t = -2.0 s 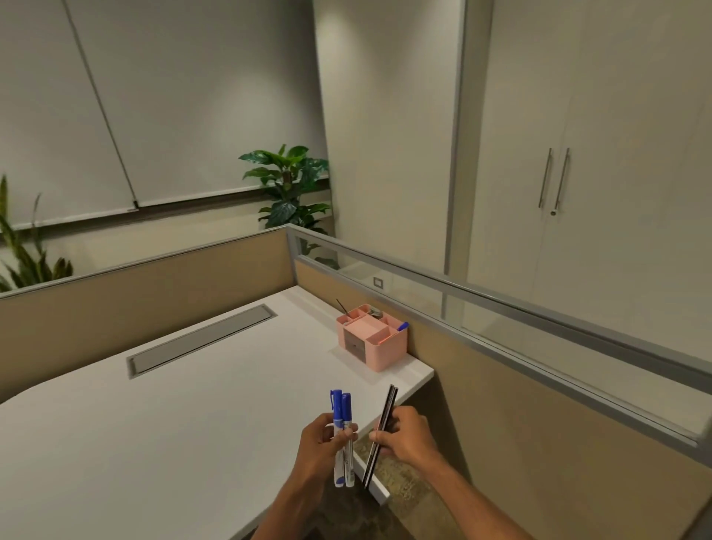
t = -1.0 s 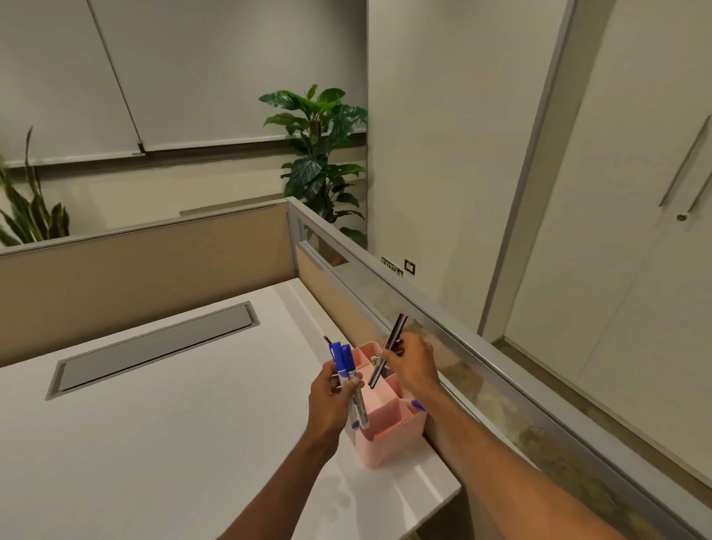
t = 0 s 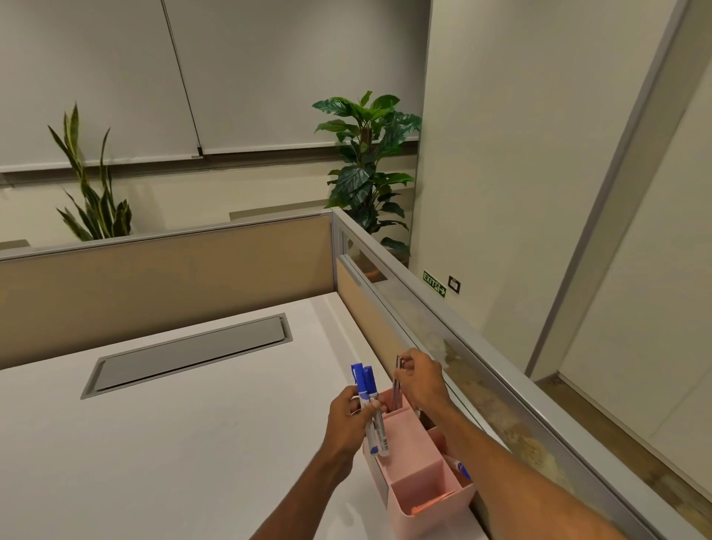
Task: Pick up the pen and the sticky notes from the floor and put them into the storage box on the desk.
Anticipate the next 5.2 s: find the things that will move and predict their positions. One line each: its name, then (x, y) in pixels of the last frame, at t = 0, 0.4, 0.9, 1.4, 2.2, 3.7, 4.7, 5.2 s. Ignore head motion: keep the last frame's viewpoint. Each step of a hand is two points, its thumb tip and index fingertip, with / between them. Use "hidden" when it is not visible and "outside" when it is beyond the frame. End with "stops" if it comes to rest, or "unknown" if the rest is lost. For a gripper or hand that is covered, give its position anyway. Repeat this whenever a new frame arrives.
pair of blue-capped white markers: (370, 410) (398, 411) (434, 416) (447, 430) hidden (464, 481) stops
left hand: (381, 399)/(375, 389) (407, 406)/(416, 395) (417, 435)/(410, 408) (395, 449)/(400, 440) (394, 452)/(398, 442) outside outside outside
right hand: (394, 364)/(402, 354) (390, 386)/(382, 369) (437, 401)/(436, 387) (450, 407)/(452, 402) (451, 451)/(450, 446) outside outside outside

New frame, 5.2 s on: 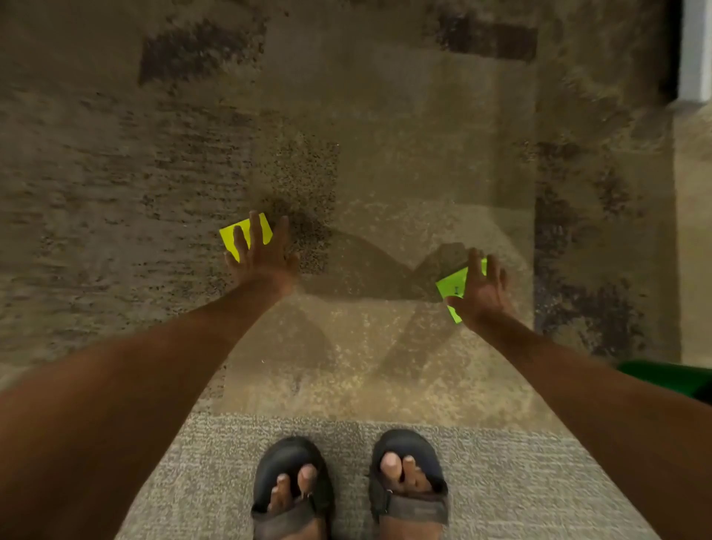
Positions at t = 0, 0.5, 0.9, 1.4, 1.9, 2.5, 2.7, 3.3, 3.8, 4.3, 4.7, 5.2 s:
yellow sticky note pad: (247, 237) (268, 245) (284, 249) hidden hidden hidden hidden hidden hidden hidden hidden hidden
green sticky note pad with writing: (461, 289) (463, 289) (461, 274) outside hidden hidden hidden hidden hidden hidden hidden hidden
left hand: (293, 254)/(280, 216) (288, 270)/(254, 219) (278, 256)/(254, 218) outside unknown
right hand: (448, 303)/(473, 251) (459, 298)/(487, 249) (464, 268)/(472, 242) unknown

